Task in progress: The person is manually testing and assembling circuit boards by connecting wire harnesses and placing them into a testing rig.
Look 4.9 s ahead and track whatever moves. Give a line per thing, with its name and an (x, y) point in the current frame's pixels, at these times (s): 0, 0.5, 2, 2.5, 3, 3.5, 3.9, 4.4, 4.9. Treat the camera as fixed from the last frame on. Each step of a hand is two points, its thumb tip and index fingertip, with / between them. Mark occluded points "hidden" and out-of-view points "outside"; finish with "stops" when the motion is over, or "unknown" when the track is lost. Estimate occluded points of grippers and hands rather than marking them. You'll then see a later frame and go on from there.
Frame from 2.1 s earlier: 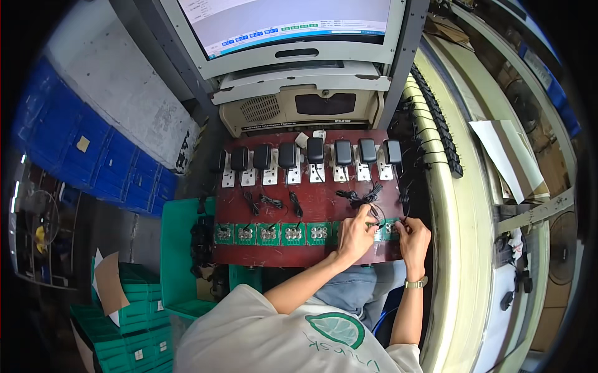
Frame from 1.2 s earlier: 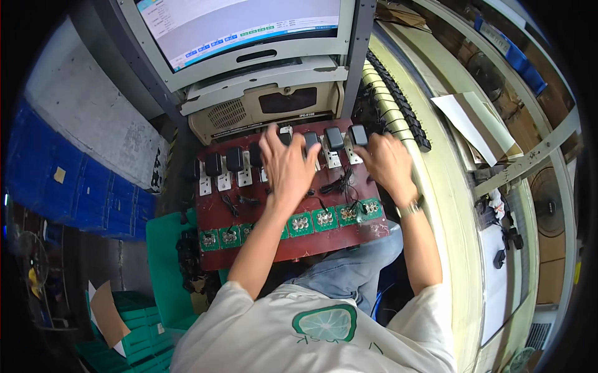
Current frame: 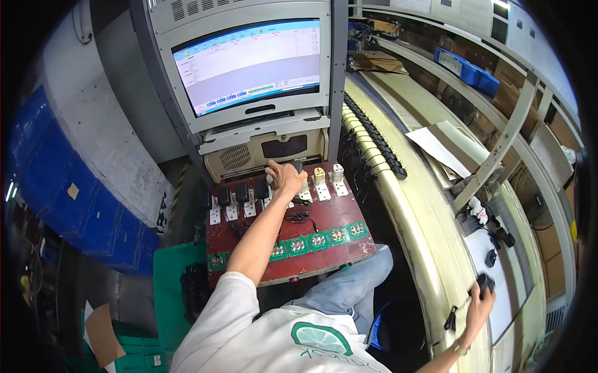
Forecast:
black power adapter: (278, 175) hidden (471, 312) (471, 312) (471, 312) (471, 312) (471, 312) hidden hidden
black power adapter: (296, 168) (307, 170) (474, 347) (474, 347) (474, 347) (474, 347) (474, 347) hidden hidden
black power adapter: (482, 281) hidden (476, 356) (476, 356) (476, 356) (476, 356) (476, 356) hidden hidden
black power adapter: (489, 286) hidden (472, 372) (472, 372) (472, 372) (472, 372) (472, 372) hidden hidden
black power adapter: hidden hidden (418, 213) (431, 231) (315, 316) (291, 323) (288, 286) (299, 291) (295, 288)
black power adapter: hidden hidden (420, 223) (440, 243) (330, 330) (321, 322) (301, 262) (312, 263) (308, 260)
black power adapter: hidden hidden (427, 231) (452, 255) (365, 339) (353, 338) (347, 283) (329, 166) (325, 167)
black power adapter: hidden hidden (428, 243) (457, 267) (390, 327) (362, 322) (368, 275) (341, 172) (337, 171)
left hand: (307, 173)/(292, 178) (309, 179)/(292, 173) (421, 213)/(414, 199) (433, 248)/(438, 232) (322, 320)/(340, 310) (311, 321)/(328, 311) (294, 272)/(302, 261) (308, 273)/(311, 266) (306, 270)/(307, 266)
right hand: (475, 287)/(477, 291) (476, 320)/(485, 323) (438, 240)/(431, 253) (445, 259)/(462, 261) (376, 344)/(379, 324) (363, 338)/(354, 323) (355, 287)/(354, 273) (340, 178)/(338, 164) (335, 176)/(336, 164)

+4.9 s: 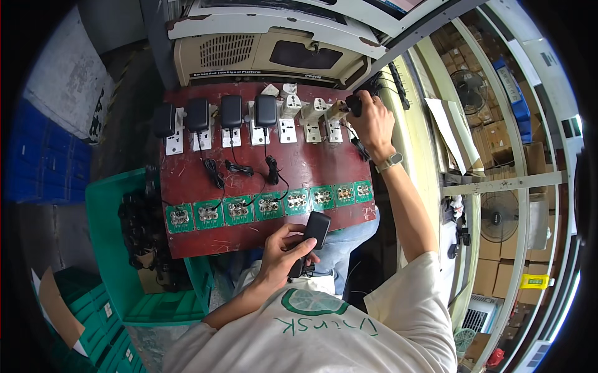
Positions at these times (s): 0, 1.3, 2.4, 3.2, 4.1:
black power adapter: (298, 265) (322, 234) (310, 143) (298, 134) (327, 266)
black power adapter: (316, 229) (331, 193) (326, 109) (324, 108) (328, 112)
black power adapter: (359, 109) (365, 105) (373, 114) (354, 229) (348, 109)
left hand: (315, 245)/(312, 234) (328, 203)/(329, 199) (302, 107)/(309, 114) (298, 99)/(299, 107) (307, 218)/(327, 243)
right hand: (354, 115)/(361, 100) (358, 113)/(361, 102) (370, 121)/(390, 99) (358, 231)/(359, 215) (369, 103)/(364, 101)

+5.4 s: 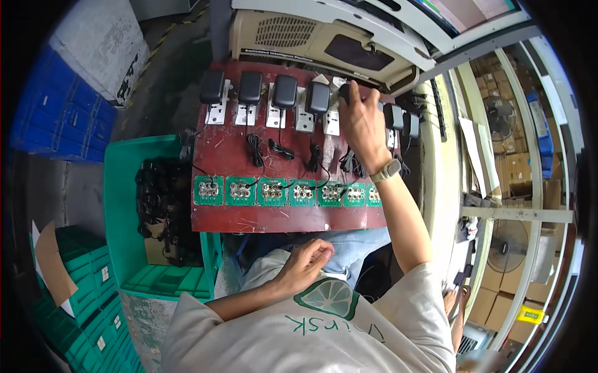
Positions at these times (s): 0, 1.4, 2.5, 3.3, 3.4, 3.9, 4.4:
left hand: (328, 255)/(330, 252) (346, 183)/(350, 182) (323, 184)/(330, 173) (386, 190)/(390, 176) (388, 186)/(387, 175) (401, 171)/(409, 179) (402, 176)/(402, 176)
right hand: (342, 101)/(354, 83) (373, 208)/(369, 202) (352, 185)/(357, 184) (384, 171)/(383, 168) (385, 176)/(383, 173) (414, 191)/(407, 190) (427, 195)/(422, 188)

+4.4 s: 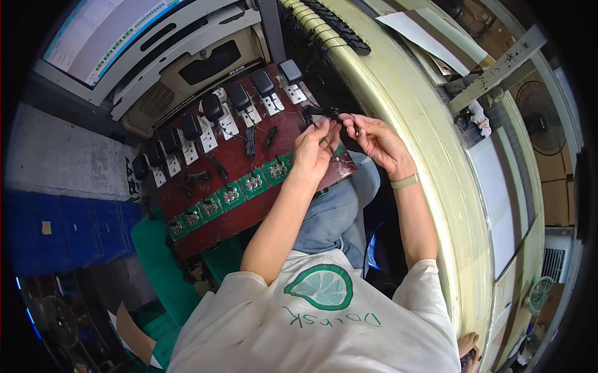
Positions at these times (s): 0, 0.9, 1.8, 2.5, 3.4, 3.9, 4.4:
left hand: (323, 120)/(329, 119) (298, 143)/(297, 134) (302, 146)/(303, 138) (196, 231)/(193, 226) (181, 202)/(171, 199) (185, 225)/(180, 218) (169, 220)/(163, 220)
right hand: (359, 120)/(348, 117) (332, 137)/(332, 128) (331, 139)/(331, 131) (332, 192)/(345, 189) (224, 184)/(235, 183) (200, 212)/(210, 208) (175, 197)/(186, 189)

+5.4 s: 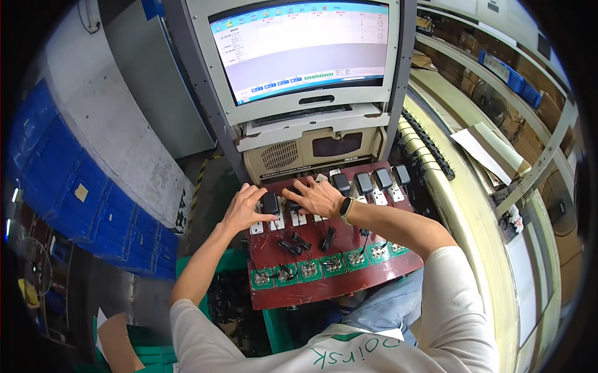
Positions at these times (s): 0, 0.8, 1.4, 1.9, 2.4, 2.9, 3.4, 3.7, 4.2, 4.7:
black power adapter: (249, 204) (409, 250) (525, 274) (532, 332) (532, 332) (532, 332) (532, 332) (532, 332) hidden hidden
black power adapter: (269, 203) (414, 248) (516, 273) (532, 343) (532, 343) (532, 343) (532, 343) (532, 343) hidden hidden
black power adapter: (292, 198) (518, 260) (526, 359) (526, 359) (526, 359) (526, 359) (526, 359) (526, 359) hidden hidden
black power adapter: (313, 191) (503, 273) outside hidden hidden hidden hidden hidden hidden hidden
black power adapter: hidden hidden hidden hidden hidden (446, 180) (494, 278) (502, 269) (344, 356) (243, 247)
black power adapter: hidden hidden hidden hidden hidden (452, 189) (492, 291) (505, 283) (362, 363) (263, 252)
black power adapter: hidden hidden hidden hidden hidden (448, 198) (487, 305) (499, 306) (404, 370) (347, 259)
black power adapter: hidden hidden hidden hidden hidden (454, 205) (503, 306) (516, 306) (432, 352) (370, 262)
left hand: (272, 219)/(266, 191) (236, 194)/(233, 178) (473, 261)/(487, 241) (514, 316)/(520, 303) (423, 141)/(419, 139) (444, 180)/(438, 174) (487, 296)/(486, 283) (493, 293)/(497, 274) outside/(358, 355) (264, 252)/(258, 228)
right hand: (301, 211)/(283, 192) (482, 282)/(502, 250) outside/(509, 371) (486, 369)/(500, 360) (490, 350)/(497, 348) (494, 312)/(493, 309) (493, 303)/(499, 306) (497, 310)/(509, 305) outside/(405, 360) (349, 274)/(350, 246)

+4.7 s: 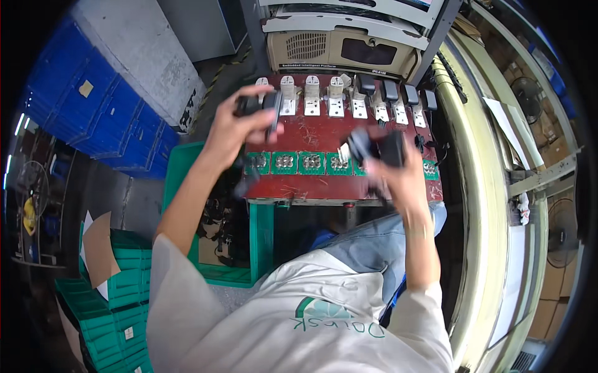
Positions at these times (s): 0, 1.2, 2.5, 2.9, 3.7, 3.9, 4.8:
black power adapter: (248, 105) (266, 74) (253, 85) stops
black power adapter: (270, 105) (292, 70) (285, 84) stops
black power adapter: (363, 147) (311, 82) stops
black power adapter: (392, 149) (358, 67) (338, 84) stops
left hand: (270, 119)/(269, 96) (292, 83)/(286, 78) (251, 94)/(257, 76) (302, 124)/(295, 112) (289, 135)/(297, 137) (292, 148)/(300, 152) (309, 153)/(311, 147)
right hand: (360, 166)/(367, 137) (344, 77)/(352, 74) (337, 102)/(333, 77) (338, 112)/(344, 98) (362, 149)/(352, 147) (355, 165)/(346, 160) (351, 156)/(349, 154)

